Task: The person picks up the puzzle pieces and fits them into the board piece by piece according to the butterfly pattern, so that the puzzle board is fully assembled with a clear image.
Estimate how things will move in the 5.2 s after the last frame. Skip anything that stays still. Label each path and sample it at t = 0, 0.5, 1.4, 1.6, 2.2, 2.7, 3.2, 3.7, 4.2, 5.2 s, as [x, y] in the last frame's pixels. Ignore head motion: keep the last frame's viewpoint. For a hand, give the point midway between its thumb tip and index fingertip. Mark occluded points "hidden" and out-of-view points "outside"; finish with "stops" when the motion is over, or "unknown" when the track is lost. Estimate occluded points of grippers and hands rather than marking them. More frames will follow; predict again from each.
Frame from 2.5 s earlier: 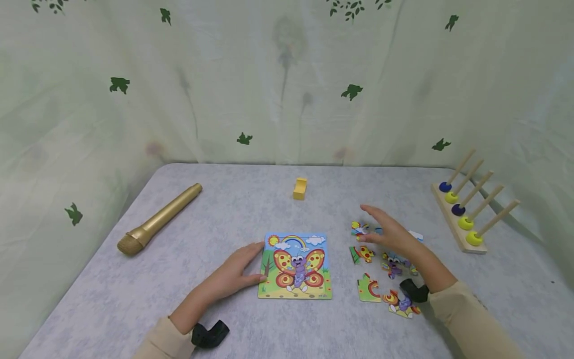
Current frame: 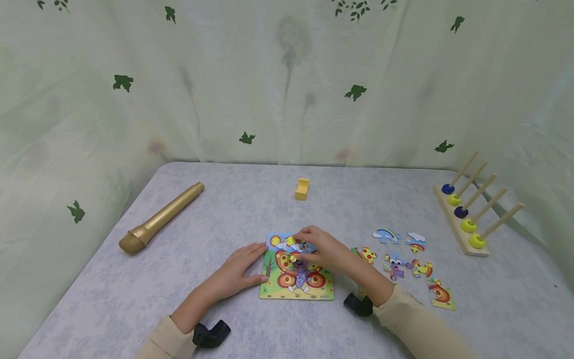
sun puzzle piece: [295, 246] [291, 252] [279, 243] stops
rainbow puzzle piece: [387, 235] [387, 235] [387, 235] [387, 235] [387, 235] [387, 235] [387, 235] [386, 236] [385, 233] [297, 246]
right hand: [286, 248] [280, 255] [272, 245] [277, 242] [347, 217] [373, 219] [374, 230] [373, 235] [373, 232] [291, 246]

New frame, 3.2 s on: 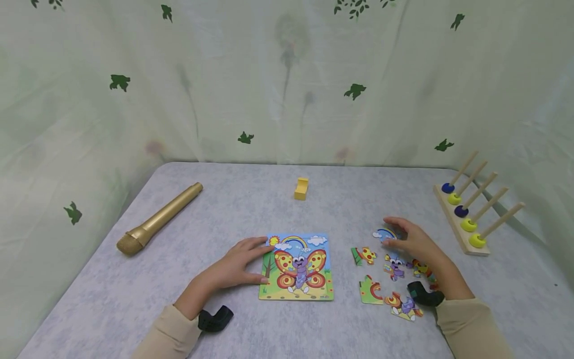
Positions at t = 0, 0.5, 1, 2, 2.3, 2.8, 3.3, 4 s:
rainbow puzzle piece: [386, 235] [386, 236] [385, 233] [297, 246] [293, 248] [294, 245] stops
left hand: [263, 264] [263, 263] [263, 263] [264, 258] [267, 256] [273, 258] stops
right hand: [374, 230] [373, 234] [373, 231] [290, 246] [285, 249] [280, 246] [281, 247] [360, 220]

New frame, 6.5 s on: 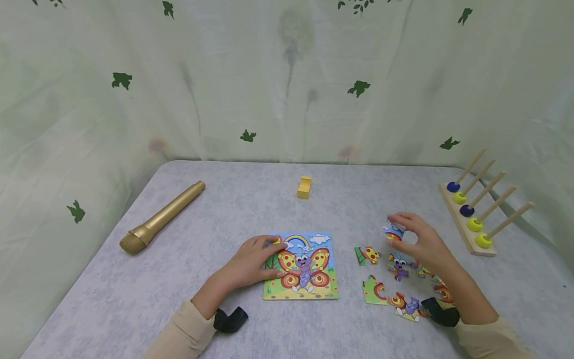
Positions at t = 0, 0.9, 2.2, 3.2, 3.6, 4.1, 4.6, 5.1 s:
cloud puzzle piece: [394, 232] [320, 243] stops
right hand: [379, 229] [305, 246] [302, 248] [357, 234] [362, 245] [361, 252] stops

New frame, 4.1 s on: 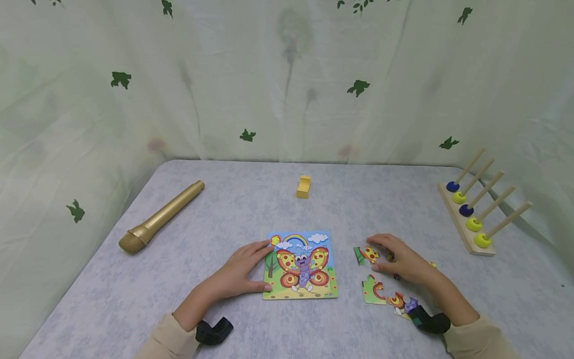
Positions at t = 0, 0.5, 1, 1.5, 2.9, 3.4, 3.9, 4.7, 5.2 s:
tree and wing puzzle piece: [366, 255] [366, 255] [369, 253] [362, 246] [282, 261] stops
right hand: [360, 252] [358, 255] [360, 252] [355, 247] [274, 263] [275, 263] [306, 254] [387, 258] [387, 262]

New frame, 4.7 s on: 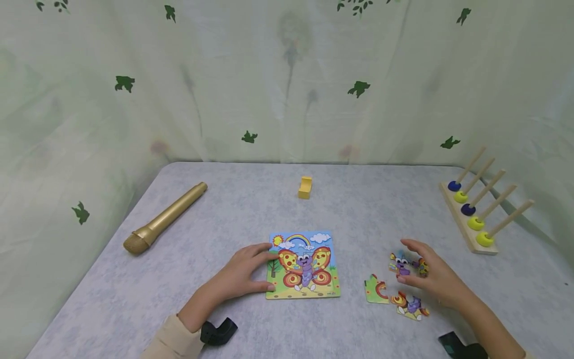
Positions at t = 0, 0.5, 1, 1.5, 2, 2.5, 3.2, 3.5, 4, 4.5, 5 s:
butterfly face puzzle piece: [401, 265] [401, 265] [401, 265] [394, 259] [335, 260] [311, 263] [305, 263] stops
right hand: [389, 257] [389, 261] [386, 263] [378, 259] [321, 262] [296, 265] [290, 264] [291, 262] [291, 260] [292, 259] [344, 249]

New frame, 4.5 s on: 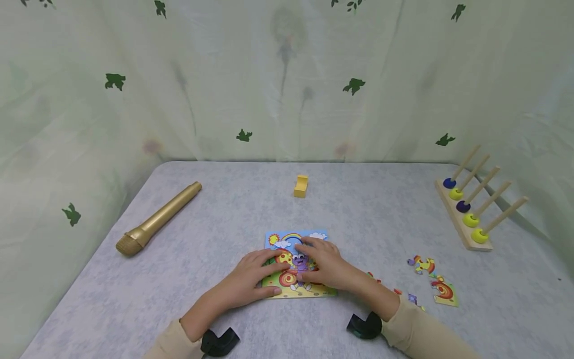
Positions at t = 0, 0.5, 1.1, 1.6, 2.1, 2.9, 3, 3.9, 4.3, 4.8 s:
yellow wing puzzle piece: [422, 264] [422, 264] [422, 264] [422, 264] [420, 263] [396, 251] [385, 249] [317, 261] stops
right hand: [287, 259] [340, 248] [405, 249] [406, 257] [403, 263] [382, 250] [371, 249] [302, 262] stops

